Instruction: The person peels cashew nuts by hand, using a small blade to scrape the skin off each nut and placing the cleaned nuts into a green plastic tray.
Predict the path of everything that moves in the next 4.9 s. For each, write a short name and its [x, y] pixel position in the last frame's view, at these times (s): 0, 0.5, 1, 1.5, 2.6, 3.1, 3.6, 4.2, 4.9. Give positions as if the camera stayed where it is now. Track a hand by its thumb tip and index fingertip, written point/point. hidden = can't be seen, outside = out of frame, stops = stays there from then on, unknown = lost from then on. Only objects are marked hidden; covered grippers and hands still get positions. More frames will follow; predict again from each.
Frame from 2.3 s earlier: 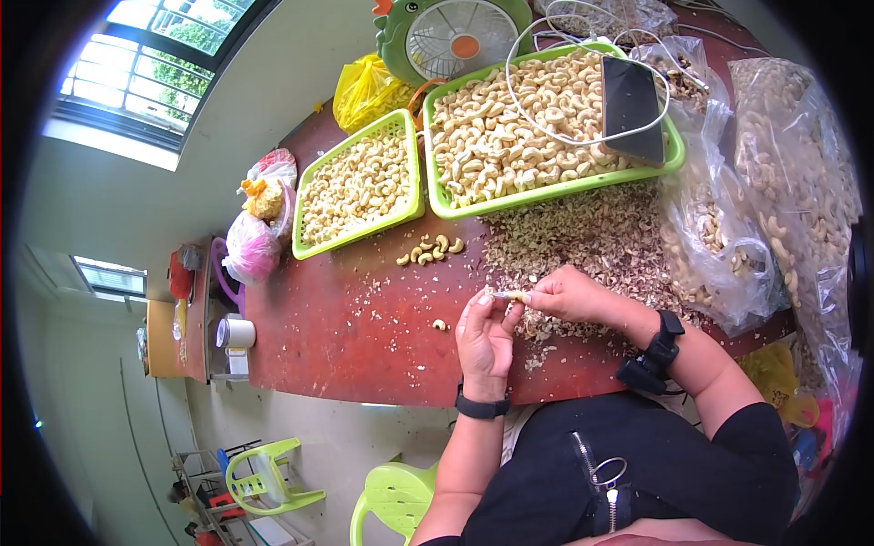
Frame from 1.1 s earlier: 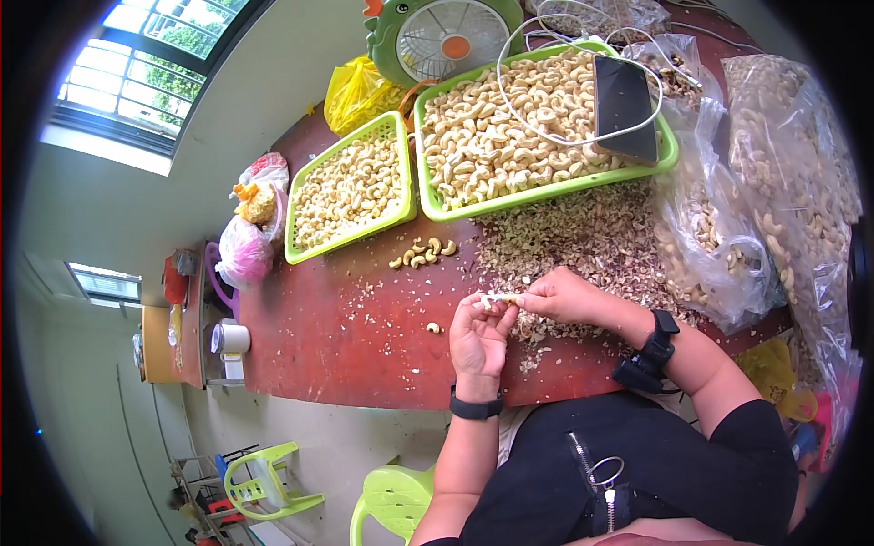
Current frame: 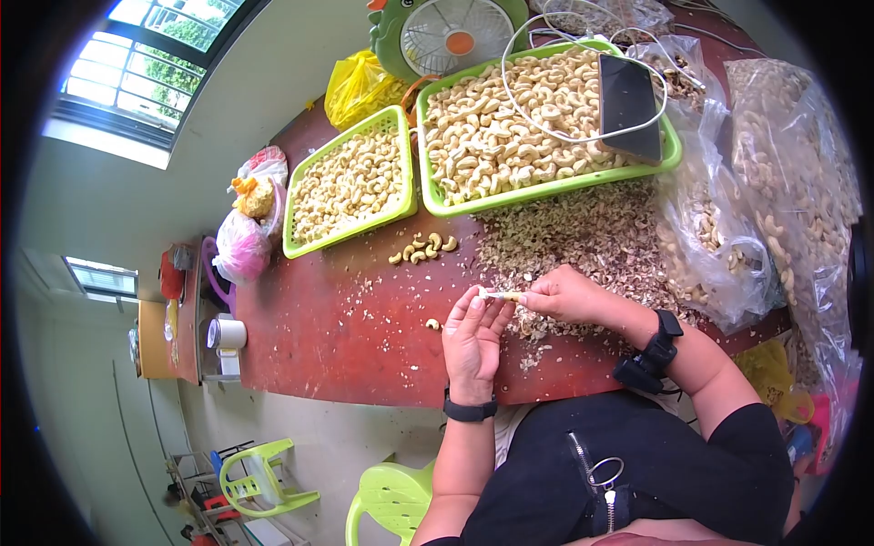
small peeling knife: [511, 295] [511, 297] [511, 297] [511, 297] [510, 294] [523, 264] [520, 270] [514, 282] [509, 294]
cashew nut: [482, 293] [485, 293] [486, 291] [482, 289] [487, 291] [402, 340] hidden hidden hidden
cashew nut: [433, 324] [433, 324] [433, 324] [433, 324] [433, 324] [433, 324] [433, 324] [455, 313] [483, 300]
left hand: [477, 302]/[476, 287] [478, 302]/[481, 288] [481, 302]/[484, 288] [481, 302]/[481, 289] [484, 302]/[485, 290] [398, 341]/[387, 326] [421, 315]/[419, 303] [469, 311]/[470, 306] [482, 309]/[476, 287]

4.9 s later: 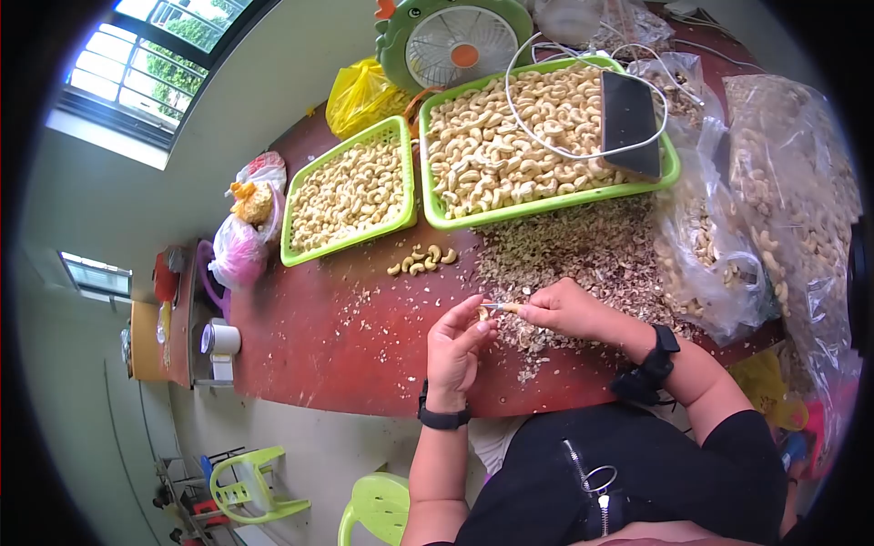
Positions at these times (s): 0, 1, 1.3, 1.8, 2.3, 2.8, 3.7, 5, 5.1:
small peeling knife: [509, 307] [509, 318] [508, 317] [508, 313] [507, 315] [508, 315] [506, 308] [500, 327] [501, 327]
left hand: [482, 322]/[477, 300] [489, 326]/[488, 309] [488, 325]/[489, 307] [486, 324]/[489, 313] [491, 321]/[490, 301] [489, 319]/[486, 299] [474, 321]/[479, 311] stops
right hand: [521, 313]/[544, 323] [518, 320]/[547, 329] [521, 320]/[546, 331] [520, 317]/[544, 328] [520, 319]/[544, 330] [518, 320]/[546, 332] [517, 313]/[541, 328] [512, 332]/[540, 342] [513, 332]/[540, 343]

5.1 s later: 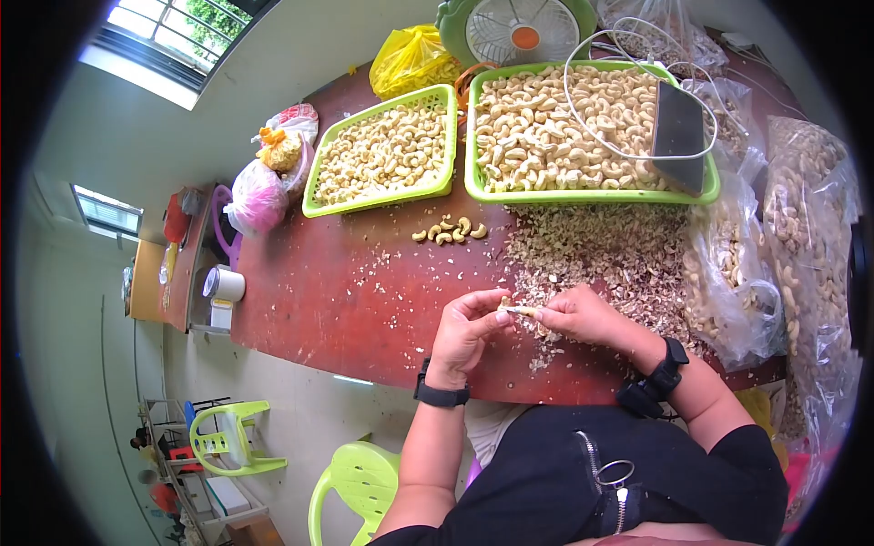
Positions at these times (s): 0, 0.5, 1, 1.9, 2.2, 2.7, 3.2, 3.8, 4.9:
small peeling knife: [526, 310] [531, 302] [541, 283] [555, 263] [566, 245] [561, 253] [552, 271] [551, 273] [564, 264]
small bunch of cashews: [448, 232] [448, 232] [448, 232] [448, 232] [448, 232] [449, 231] [474, 289] stops
left hand: [504, 313]/[504, 293] [509, 314]/[509, 297] [518, 314]/[513, 302] [519, 295]/[516, 286] [495, 309]/[484, 301] [424, 211]/[413, 203] [436, 274]/[435, 261] [481, 307]/[480, 302] [472, 312]/[476, 283]
right hand: [537, 317]/[561, 332] [541, 309]/[561, 326] [551, 293]/[567, 308] [566, 273]/[580, 290] [576, 259]/[589, 275] [570, 266]/[583, 280] [564, 279]/[581, 293] [561, 281]/[576, 297] [574, 277]/[585, 290]

